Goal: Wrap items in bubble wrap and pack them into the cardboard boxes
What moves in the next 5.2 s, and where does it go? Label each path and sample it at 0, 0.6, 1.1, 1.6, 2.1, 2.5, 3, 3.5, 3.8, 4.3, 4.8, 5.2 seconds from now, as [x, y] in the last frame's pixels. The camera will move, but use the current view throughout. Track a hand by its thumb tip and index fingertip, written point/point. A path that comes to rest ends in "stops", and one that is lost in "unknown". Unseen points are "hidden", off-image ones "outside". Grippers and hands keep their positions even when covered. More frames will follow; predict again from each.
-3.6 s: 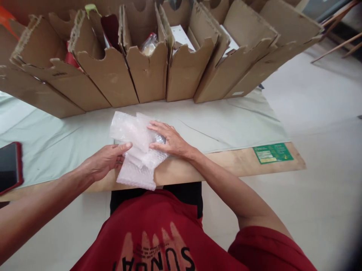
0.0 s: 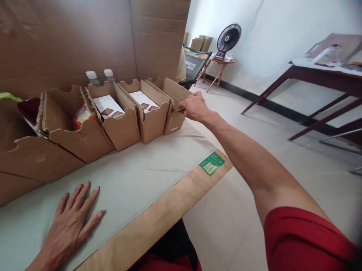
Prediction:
bubble wrap strip: hidden hidden hidden hidden hidden hidden hidden outside [18, 268] [54, 243] [71, 236] [95, 218]
cardboard box with red snack packets: [175, 104] [157, 140] [163, 136] [154, 133] [163, 126] stops
left hand: [98, 212]/[99, 188] [98, 209]/[97, 188] [149, 175]/[132, 151] [141, 162]/[137, 153] [150, 218]/[140, 191] outside outside outside outside/[77, 270] [41, 264]/[54, 252] [86, 227]/[83, 201] [96, 231]/[91, 206]
right hand: [183, 110]/[180, 112] [120, 106]/[126, 118] [180, 148]/[178, 134] [171, 147]/[174, 141] [175, 161]/[176, 152] [117, 242]/[103, 236] [101, 240]/[90, 237] [75, 240]/[83, 203] [92, 209]/[96, 201] [118, 202]/[119, 196] [111, 207]/[99, 198] [138, 199]/[135, 184]

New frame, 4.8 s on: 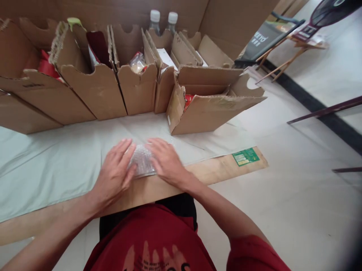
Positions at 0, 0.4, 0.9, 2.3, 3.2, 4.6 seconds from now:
bubble wrap strip: [141, 160] [146, 158] [145, 164] [143, 157] [149, 163] [138, 141]
left hand: [132, 164]/[135, 142] [133, 170]/[130, 152] [121, 155]/[120, 158] [121, 154]/[116, 145] [137, 158]/[143, 144] [131, 162]/[131, 153]
right hand: [151, 157]/[142, 147] [170, 161]/[167, 148] [166, 147]/[162, 146] [165, 148]/[161, 137] [155, 185]/[148, 179] [155, 169]/[151, 162]

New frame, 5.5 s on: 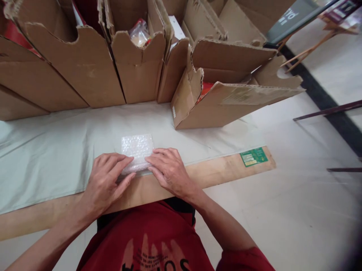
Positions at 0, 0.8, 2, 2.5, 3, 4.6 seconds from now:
bubble wrap strip: [137, 153] [133, 160] [291, 65] [231, 95] hidden hidden
left hand: [132, 169]/[133, 159] [134, 172]/[135, 162] [210, 118]/[229, 116] [204, 117]/[233, 90] [208, 117]/[198, 91] unknown
right hand: [148, 166]/[143, 161] [143, 167]/[140, 163] [317, 57]/[308, 49] [241, 89]/[231, 87] [255, 108]/[246, 97] unknown

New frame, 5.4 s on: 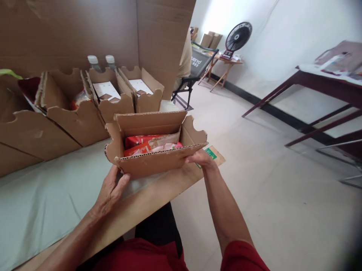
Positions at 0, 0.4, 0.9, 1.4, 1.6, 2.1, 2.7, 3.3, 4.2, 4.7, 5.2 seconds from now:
cardboard box with red snack packets: [156, 147] [199, 132] [176, 98] [170, 94] [168, 92] [157, 91] stops
cardboard box with white carton: [141, 90] [141, 90] [141, 90] [141, 90] [141, 90] [141, 98] [190, 145] [95, 136] [96, 127] [93, 130] [93, 130]
left hand: [129, 173]/[129, 167] [133, 173]/[125, 155] [134, 177]/[132, 158] [134, 178]/[136, 161] [133, 178]/[136, 163] [126, 174]/[128, 162] [144, 169]/[134, 144] [77, 165]/[68, 152] [85, 167]/[77, 150] outside outside
right hand: [183, 162]/[175, 143] [207, 143]/[214, 131] [173, 109]/[195, 96] unknown

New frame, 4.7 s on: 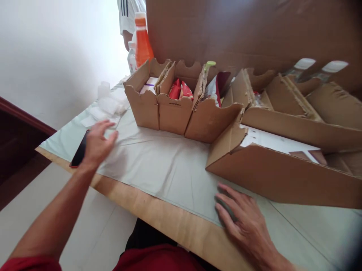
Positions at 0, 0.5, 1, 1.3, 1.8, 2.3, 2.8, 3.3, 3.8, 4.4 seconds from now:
long bubble wrap strip: hidden [91, 113] [201, 213] [225, 233] [232, 232] [264, 230] [240, 225] [249, 221] [235, 219] [233, 228]
left hand: [116, 131]/[113, 125] [92, 106]/[91, 113] [201, 193]/[191, 193] [216, 205]/[205, 202] [220, 206]/[205, 202] [221, 211]/[215, 211] [188, 190]/[183, 185] [209, 225]/[224, 203] [201, 222]/[215, 199] [184, 188]/[177, 185]
right hand: [219, 203]/[215, 196] [220, 198]/[217, 193] [192, 243]/[204, 209] [246, 247]/[243, 229] [266, 254]/[250, 235] outside/[336, 253] outside/[340, 258] [228, 220]/[221, 201] outside/[341, 269] [318, 265]/[309, 259]

